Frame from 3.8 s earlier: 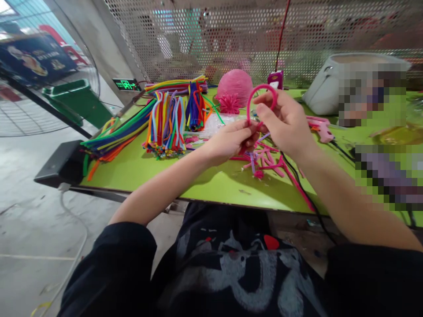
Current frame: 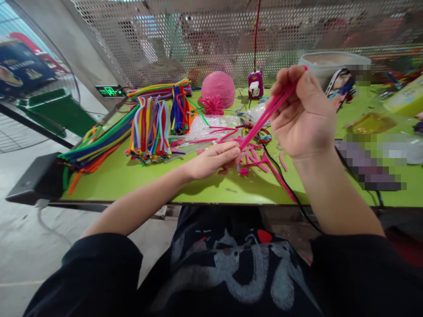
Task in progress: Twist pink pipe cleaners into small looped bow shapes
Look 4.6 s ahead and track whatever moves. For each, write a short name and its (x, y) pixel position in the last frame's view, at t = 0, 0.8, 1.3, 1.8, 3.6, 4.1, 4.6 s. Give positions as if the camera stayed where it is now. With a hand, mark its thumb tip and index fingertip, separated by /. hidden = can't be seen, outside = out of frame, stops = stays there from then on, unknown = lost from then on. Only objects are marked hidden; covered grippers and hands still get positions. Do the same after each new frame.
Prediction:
pink pipe cleaner: (273, 106) (266, 110) (268, 108) (261, 98) (302, 172) (248, 133) (251, 142)
left hand: (247, 149)/(235, 165) (249, 107)/(261, 117) (266, 103)/(261, 121) (254, 98)/(253, 118) (300, 172)/(284, 198) (271, 137)/(245, 160) (242, 156)/(230, 169)
right hand: (296, 73)/(292, 71) (275, 86)/(275, 88) (269, 96)/(261, 94) (262, 106)/(246, 98) (291, 164)/(276, 145) (256, 147)/(246, 140) (240, 147)/(267, 165)

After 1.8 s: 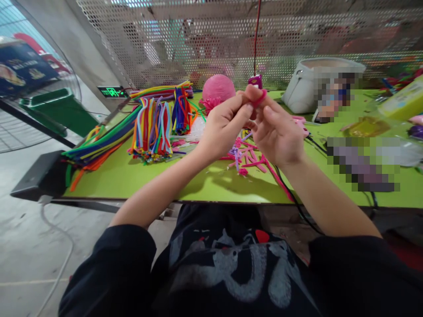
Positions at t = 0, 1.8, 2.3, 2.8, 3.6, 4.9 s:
pink pipe cleaner: (259, 100) (294, 167) (246, 132) (248, 141) (243, 140) (265, 117)
left hand: (252, 101)/(251, 120) (288, 164)/(277, 191) (267, 135)/(243, 158) (240, 154)/(229, 167) (238, 149)/(219, 165) (258, 112)/(252, 121)
right hand: (260, 108)/(245, 100) (286, 162)/(272, 144) (253, 146)/(244, 138) (239, 145)/(264, 163) (242, 145)/(258, 157) (264, 104)/(257, 112)

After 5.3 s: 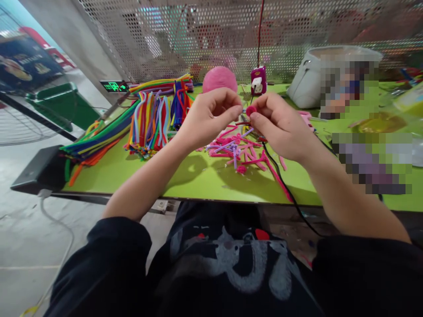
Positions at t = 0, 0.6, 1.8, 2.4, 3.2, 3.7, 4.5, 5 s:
pink pipe cleaner: (256, 114) (244, 118) (246, 118) (242, 117) (244, 130) (244, 127) (252, 114) (257, 113)
left hand: (250, 109)/(237, 114) (251, 118)/(237, 122) (240, 106)/(231, 113) (240, 111)/(229, 119) (251, 129)/(237, 133) (246, 131)/(237, 130) (252, 144)/(247, 124) (243, 134)/(251, 133)

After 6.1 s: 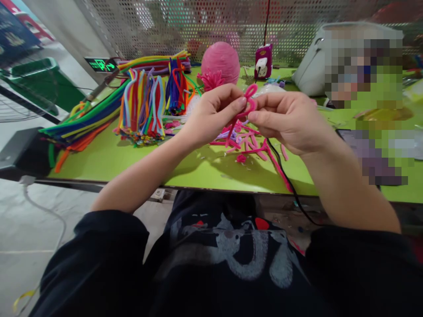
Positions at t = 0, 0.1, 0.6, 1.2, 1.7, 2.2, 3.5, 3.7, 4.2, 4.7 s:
pink pipe cleaner: (247, 106) (248, 103) (252, 106) (254, 104) (250, 106) (247, 106) (248, 118) (245, 117) (243, 89) (237, 115)
left hand: (252, 98)/(243, 110) (250, 98)/(241, 110) (253, 104)/(242, 114) (249, 130)/(248, 119) (254, 115)/(244, 105) (251, 108)/(239, 108) (251, 116)/(238, 127) (248, 110)/(242, 123) (247, 90)/(231, 102) (247, 103)/(229, 117)
right hand: (240, 114)/(251, 115) (244, 107)/(254, 108) (244, 99)/(254, 111) (241, 107)/(260, 123) (243, 113)/(255, 119) (243, 106)/(255, 110) (244, 123)/(262, 134) (235, 143)/(276, 132) (244, 98)/(250, 100) (237, 122)/(277, 119)

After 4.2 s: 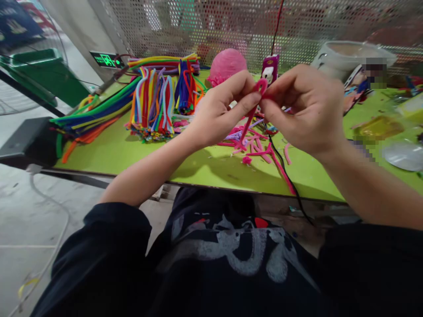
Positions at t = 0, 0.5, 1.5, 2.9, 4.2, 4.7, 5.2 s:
pink pipe cleaner: (258, 95) (250, 118) (260, 94) (253, 104) (257, 104) (257, 107) (255, 107)
left hand: (261, 96)/(245, 106) (259, 108)/(243, 120) (260, 93)/(245, 108) (249, 100)/(237, 113) (262, 80)/(242, 105) (272, 106)/(252, 112) (273, 108)/(246, 119)
right hand: (259, 103)/(265, 105) (249, 125)/(288, 124) (262, 93)/(269, 101) (246, 107)/(267, 121) (253, 111)/(254, 120) (252, 115)/(257, 130) (263, 109)/(263, 111)

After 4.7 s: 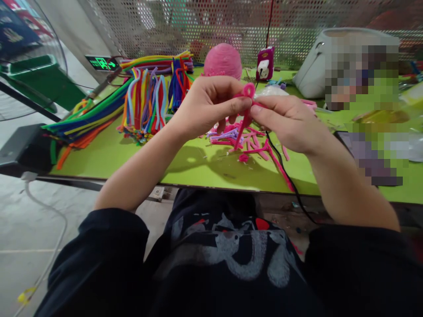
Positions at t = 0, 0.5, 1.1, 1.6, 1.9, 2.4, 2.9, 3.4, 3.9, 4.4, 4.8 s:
pink pipe cleaner: (249, 102) (247, 103) (251, 106) (255, 98) (258, 97) (254, 116) (256, 102) (253, 105) (248, 116) (251, 109) (245, 113)
left hand: (263, 100)/(244, 108) (265, 102)/(238, 116) (253, 110)/(240, 119) (263, 131)/(253, 111) (254, 125)/(254, 119) (252, 131)/(253, 117) (250, 123)/(248, 121) (249, 118)/(243, 118) (248, 124)/(241, 123) (251, 115)/(241, 126) (250, 122)/(241, 135)
right hand: (243, 111)/(251, 126) (256, 104)/(256, 106) (249, 97)/(266, 109) (243, 90)/(258, 107) (249, 92)/(258, 102) (248, 96)/(254, 107) (250, 98)/(262, 109) (240, 110)/(246, 121) (247, 116)/(255, 127) (250, 92)/(253, 103) (241, 101)/(252, 111)

